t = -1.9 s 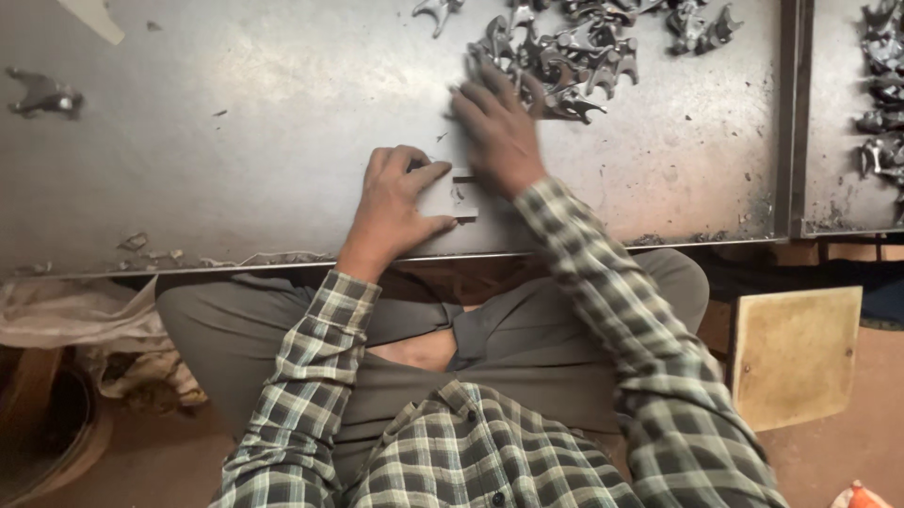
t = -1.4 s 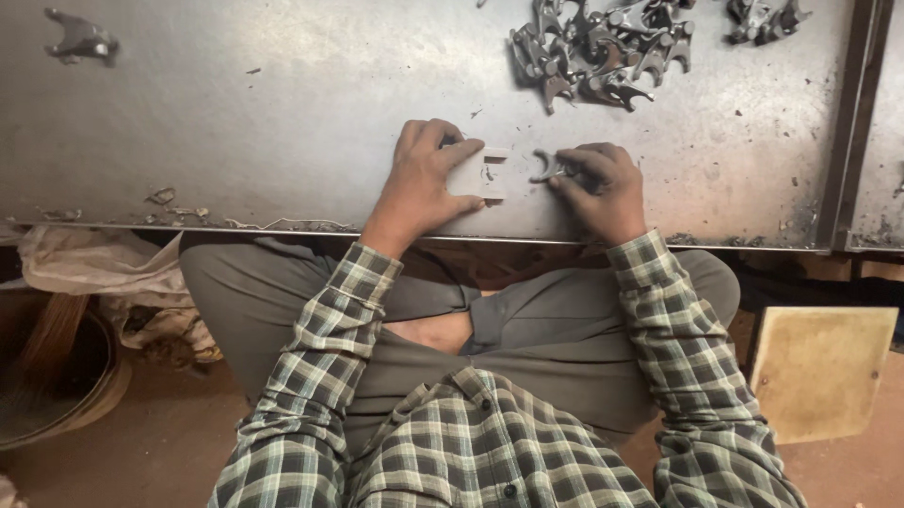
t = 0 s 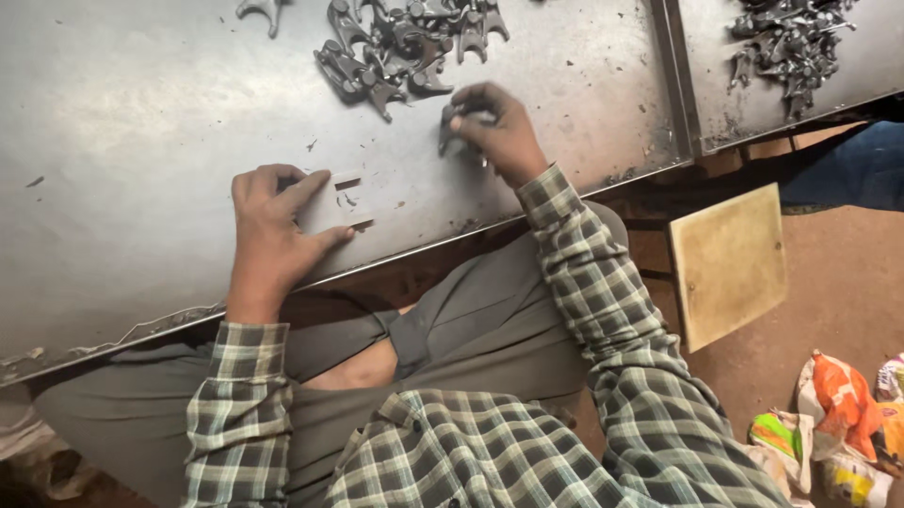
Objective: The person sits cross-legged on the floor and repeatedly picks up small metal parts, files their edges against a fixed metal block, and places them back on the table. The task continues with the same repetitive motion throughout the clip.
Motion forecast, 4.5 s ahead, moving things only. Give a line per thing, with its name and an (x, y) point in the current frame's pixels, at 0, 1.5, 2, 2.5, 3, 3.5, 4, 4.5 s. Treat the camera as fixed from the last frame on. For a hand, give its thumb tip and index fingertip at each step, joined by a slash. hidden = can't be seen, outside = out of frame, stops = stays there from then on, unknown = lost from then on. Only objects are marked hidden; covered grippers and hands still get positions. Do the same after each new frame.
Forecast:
forked metal part: (422, 85) (460, 69) (432, 155) (406, 164) (389, 177) (399, 171) hidden hidden
forked metal part: (381, 95) (381, 95) (381, 95) (381, 95) (381, 95) (381, 95) (381, 95) (401, 124)
left hand: (346, 239)/(325, 177) (355, 227)/(332, 167) (354, 228)/(331, 168) (353, 228)/(332, 169) (353, 226)/(331, 166) (356, 225)/(332, 166) stops
right hand: (456, 124)/(456, 102) (440, 75)/(445, 68) (450, 134)/(460, 121) (413, 178)/(411, 148) (407, 189)/(396, 162) (413, 175)/(403, 151) (422, 96)/(407, 80) (429, 109)/(397, 93)

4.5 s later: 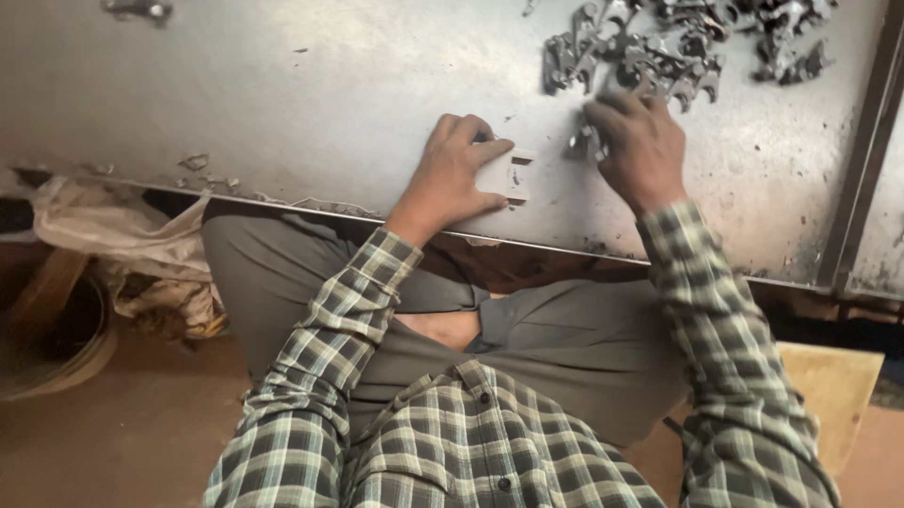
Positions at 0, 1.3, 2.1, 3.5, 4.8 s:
forked metal part: (583, 138) (682, 194) hidden hidden hidden
forked metal part: hidden (614, 111) (621, 125) (544, 178) hidden
right hand: (607, 136)/(588, 110) (706, 219)/(688, 181) (606, 132)/(618, 118) (547, 193)/(558, 168) (599, 103)/(615, 75)

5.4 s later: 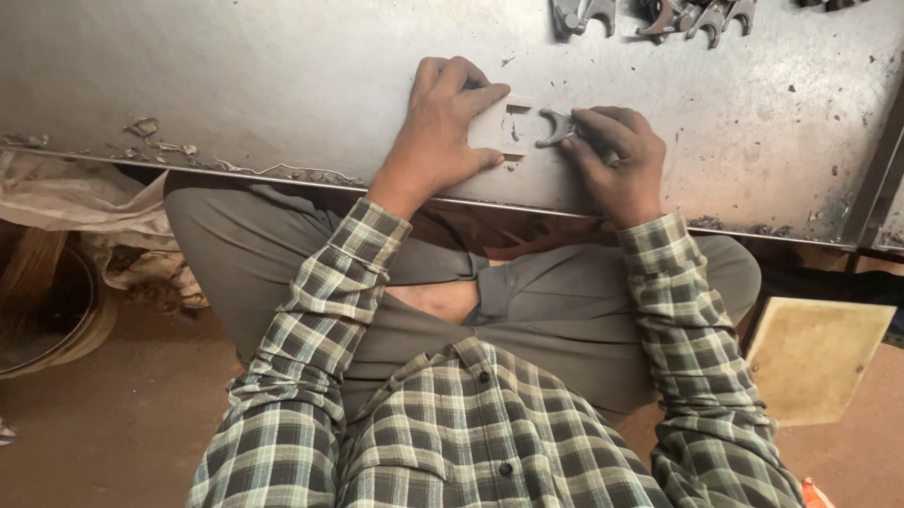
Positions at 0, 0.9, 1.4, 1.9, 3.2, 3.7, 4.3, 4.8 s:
forked metal part: (568, 17) (568, 15) (544, 131) (530, 118) hidden hidden hidden hidden
forked metal part: hidden hidden (601, 1) (601, 1) (555, 123) (534, 119) hidden hidden
right hand: (568, 142)/(578, 113) (558, 28)/(576, 13) (565, 140)/(566, 116) (542, 143)/(545, 100) (564, 144)/(569, 109) (545, 138)/(546, 105) outside outside

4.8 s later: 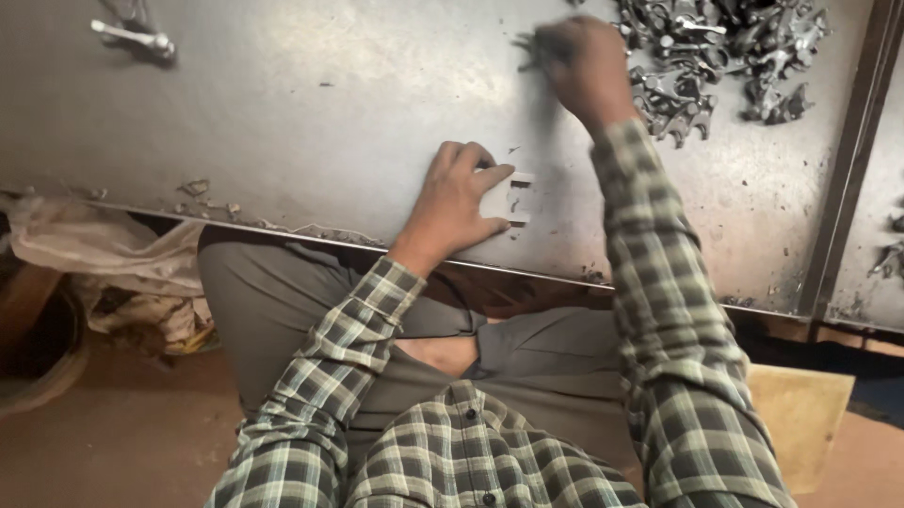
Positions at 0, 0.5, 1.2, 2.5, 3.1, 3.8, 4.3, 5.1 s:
forked metal part: (540, 49) (559, 199) (713, 213) hidden hidden hidden hidden hidden
forked metal part: hidden hidden hidden (598, 163) (549, 214) (537, 205) (527, 200) (525, 199)
left hand: (502, 226)/(511, 170) (508, 219)/(511, 167) (504, 222)/(512, 166) (498, 224)/(505, 169) (483, 232)/(490, 175) (456, 214)/(459, 160) (453, 208)/(456, 152) (465, 217)/(461, 161)
right hand: (540, 46)/(533, 27) (563, 212)/(571, 188) (696, 218)/(708, 197) (585, 161)/(589, 139) (536, 219)/(561, 200) (533, 213)/(544, 177) (521, 207)/(531, 179) (531, 204)/(543, 174)

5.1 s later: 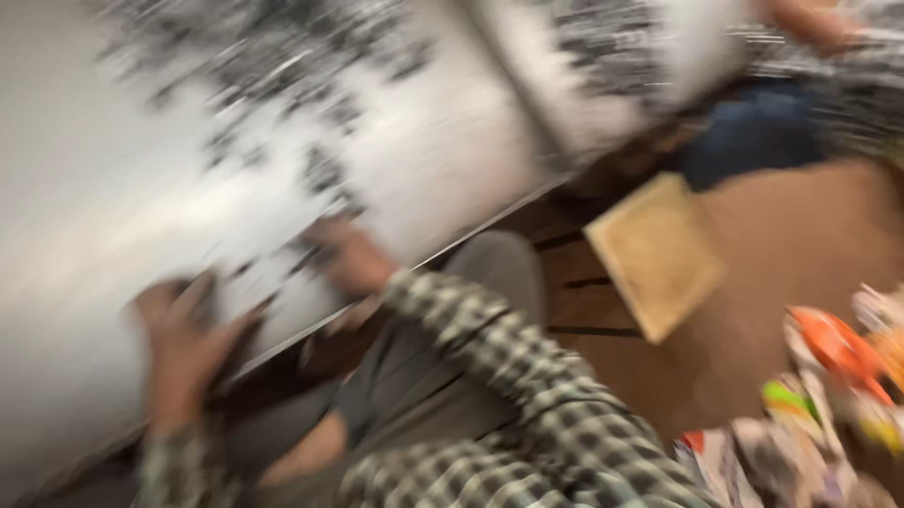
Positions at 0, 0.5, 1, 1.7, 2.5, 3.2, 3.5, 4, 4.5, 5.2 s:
forked metal part: (346, 203) (346, 203) (346, 203) (313, 246) (276, 267) hidden hidden hidden hidden hidden
forked metal part: hidden (352, 199) (352, 199) (352, 199) (352, 199) (362, 192) (337, 215) (296, 256) (283, 265) hidden
right hand: (303, 259)/(289, 230) (297, 268)/(286, 245) (356, 196)/(344, 181) (320, 254)/(307, 229) (297, 272)/(282, 248) (351, 209)/(368, 191) (324, 233)/(323, 209) (306, 263)/(297, 238) (295, 274)/(280, 254) (325, 188)/(314, 159)

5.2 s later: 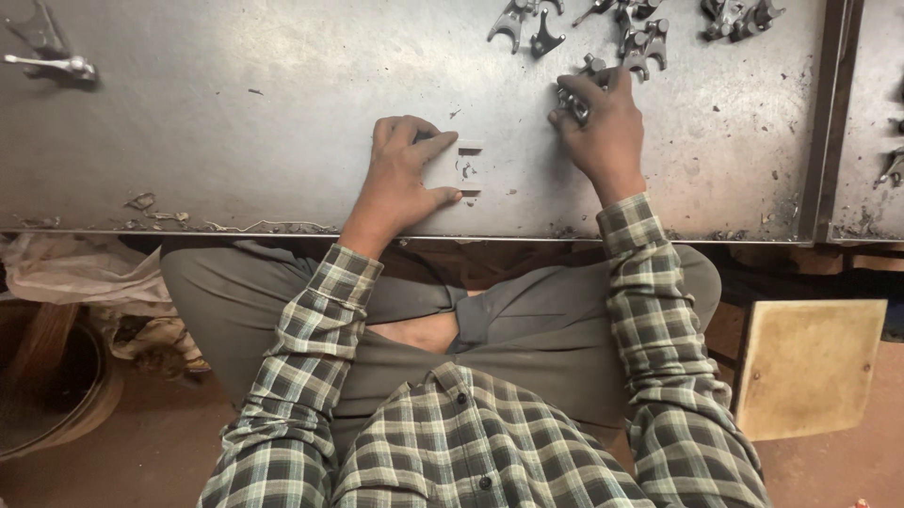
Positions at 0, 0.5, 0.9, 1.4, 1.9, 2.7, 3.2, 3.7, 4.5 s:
forked metal part: (573, 100) (526, 155) (498, 168) (642, 153) hidden hidden hidden hidden hidden
forked metal part: hidden (598, 91) (598, 91) (598, 91) (598, 91) (517, 166) (577, 132) hidden hidden
forked metal part: hidden (579, 79) (579, 79) (579, 79) (579, 79) (579, 79) (579, 79) (580, 89) (527, 160)
right hand: (558, 114)/(570, 80) (531, 167)/(537, 143) (500, 178)/(503, 153) (643, 153)/(646, 143) (650, 93)/(656, 84) (523, 180)/(527, 152) (576, 127)/(572, 106) (589, 90)/(595, 80) (524, 173)/(533, 146)

